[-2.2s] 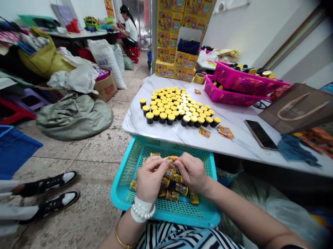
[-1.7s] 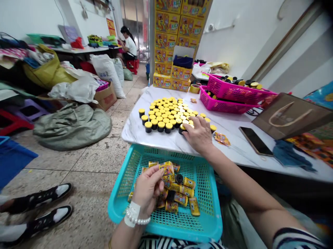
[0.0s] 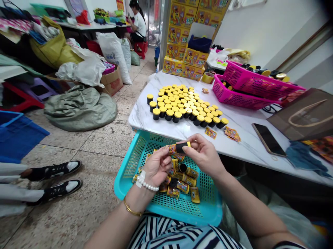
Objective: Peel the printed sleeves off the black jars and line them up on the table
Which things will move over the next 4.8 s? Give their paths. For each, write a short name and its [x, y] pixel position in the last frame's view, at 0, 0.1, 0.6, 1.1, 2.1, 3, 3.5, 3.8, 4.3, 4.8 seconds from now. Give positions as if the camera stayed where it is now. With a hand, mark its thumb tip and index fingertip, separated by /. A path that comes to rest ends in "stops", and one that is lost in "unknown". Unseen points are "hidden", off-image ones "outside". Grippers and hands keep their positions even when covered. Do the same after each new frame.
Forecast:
black jar with yellow lid: [183, 147] [183, 148] [181, 151] [171, 161] [183, 161] [174, 156] [171, 155] [180, 160] [185, 162] [191, 151]
yellow printed sleeve: [172, 149] [173, 149] [171, 151] [167, 161] [180, 161] [173, 155] [171, 154] [178, 156] [183, 162] [188, 153]
left hand: [171, 147]/[169, 149] [171, 148]/[169, 150] [169, 147]/[167, 150] [177, 161]/[177, 156] [187, 162]/[190, 156] [175, 152]/[173, 157] [174, 149]/[172, 161] [181, 152]/[180, 166] [184, 152]/[182, 168] [186, 156]/[184, 162]
right hand: [183, 147]/[187, 145] [182, 146]/[187, 145] [179, 154]/[182, 149] [173, 170]/[173, 157] [187, 160]/[184, 156] [182, 159]/[181, 156] [175, 163]/[175, 157] [183, 163]/[182, 158] [186, 166]/[186, 163] [196, 158]/[193, 158]

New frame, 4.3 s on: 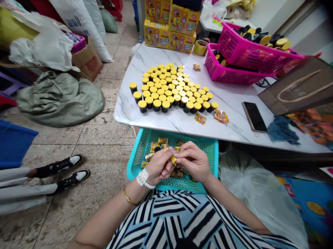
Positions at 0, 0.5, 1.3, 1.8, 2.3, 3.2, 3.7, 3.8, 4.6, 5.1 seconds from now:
black jar with yellow lid: [173, 158] [178, 148] hidden hidden hidden hidden hidden hidden hidden hidden
black jar with yellow lid: [165, 107] [165, 107] [165, 107] [165, 107] [165, 107] [165, 107] [164, 106] [165, 107] [166, 133] [164, 132]
yellow printed sleeve: [172, 156] [177, 146] hidden hidden hidden hidden hidden hidden hidden hidden
yellow printed sleeve: [200, 119] [200, 119] [198, 117] [174, 140] [170, 142] [156, 139] [152, 137] [152, 139] [155, 136] [155, 135]
left hand: [173, 147]/[172, 159] [175, 149]/[175, 151] [181, 137]/[179, 138] [174, 136]/[172, 137] [163, 140]/[166, 138] [155, 139]/[155, 141] [152, 136]/[149, 143] [153, 136]/[146, 145] [151, 135]/[153, 136] [153, 135]/[155, 137]
right hand: [175, 160]/[175, 157] [184, 150]/[182, 150] [201, 116]/[201, 120] [172, 138]/[174, 139] [173, 136]/[174, 144] [161, 131]/[162, 130] [162, 109]/[164, 107] [162, 108]/[165, 107] [165, 135]/[164, 128] [162, 135]/[164, 130]

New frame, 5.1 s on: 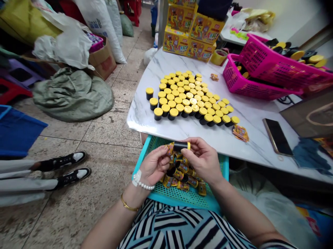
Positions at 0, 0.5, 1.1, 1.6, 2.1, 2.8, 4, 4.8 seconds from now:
black jar with yellow lid: [182, 147] [181, 152] [181, 152] [183, 154] [175, 163] [176, 163] [177, 165] [187, 154]
yellow printed sleeve: [170, 148] [170, 152] [170, 152] [175, 151] [170, 162] [173, 163] [175, 163] [186, 152]
left hand: [170, 149]/[169, 150] [170, 149]/[169, 152] [171, 150]/[168, 153] [168, 151]/[168, 149] [179, 162]/[178, 161] [178, 168]/[181, 159] [178, 163]/[177, 169] [180, 152]/[178, 156]
right hand: [182, 151]/[183, 144] [179, 156]/[180, 149] [180, 154]/[182, 150] [182, 158]/[186, 150] [174, 172]/[173, 156] [178, 169]/[179, 162] [183, 168]/[184, 167] [194, 156]/[192, 148]

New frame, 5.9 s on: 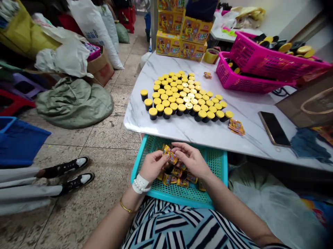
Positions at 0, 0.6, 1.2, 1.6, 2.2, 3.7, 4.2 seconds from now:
black jar with yellow lid: [168, 113] [168, 113] [168, 113] [168, 113] [168, 113] [168, 145] [169, 149]
yellow printed sleeve: [169, 153] [169, 164] [169, 155] [167, 159] [162, 158] [160, 146] [160, 150]
yellow printed sleeve: [173, 157] [204, 131] [214, 129] stops
left hand: [172, 155]/[167, 164] [173, 160]/[170, 165] [161, 151]/[157, 153] [157, 160]/[162, 159] [160, 162]/[161, 160] [158, 146]/[157, 147] [157, 149]/[158, 150]
right hand: [173, 153]/[170, 146] [204, 132]/[204, 140] [171, 149]/[173, 158] [172, 152]/[174, 161] [166, 155]/[168, 164] [168, 148]/[168, 141] [167, 154]/[168, 146]

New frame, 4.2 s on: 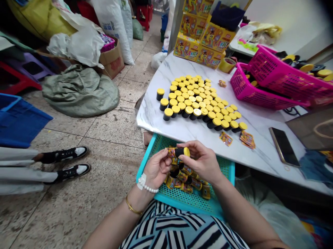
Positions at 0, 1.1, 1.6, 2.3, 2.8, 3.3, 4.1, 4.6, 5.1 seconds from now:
black jar with yellow lid: [182, 152] [182, 153] [183, 158] [180, 163] [174, 159] [174, 160] [174, 159] [174, 162] [173, 162]
yellow printed sleeve: [172, 152] [173, 155] [177, 159] [178, 161] [174, 158] [175, 159] [176, 158] [176, 162] [173, 161]
left hand: [169, 150]/[169, 152] [171, 154]/[168, 156] [176, 158]/[172, 151] [177, 157]/[179, 159] [172, 152]/[175, 156] [174, 157]/[175, 159] [173, 154]/[173, 160] [179, 166]/[177, 160] [175, 156]/[174, 160]
right hand: [180, 157]/[182, 149] [179, 155]/[182, 151] [181, 166]/[184, 155] [185, 166]/[182, 156] [182, 163]/[178, 155] [179, 165]/[178, 156] [181, 162]/[180, 155] [181, 159]/[178, 161] [179, 169]/[177, 157]

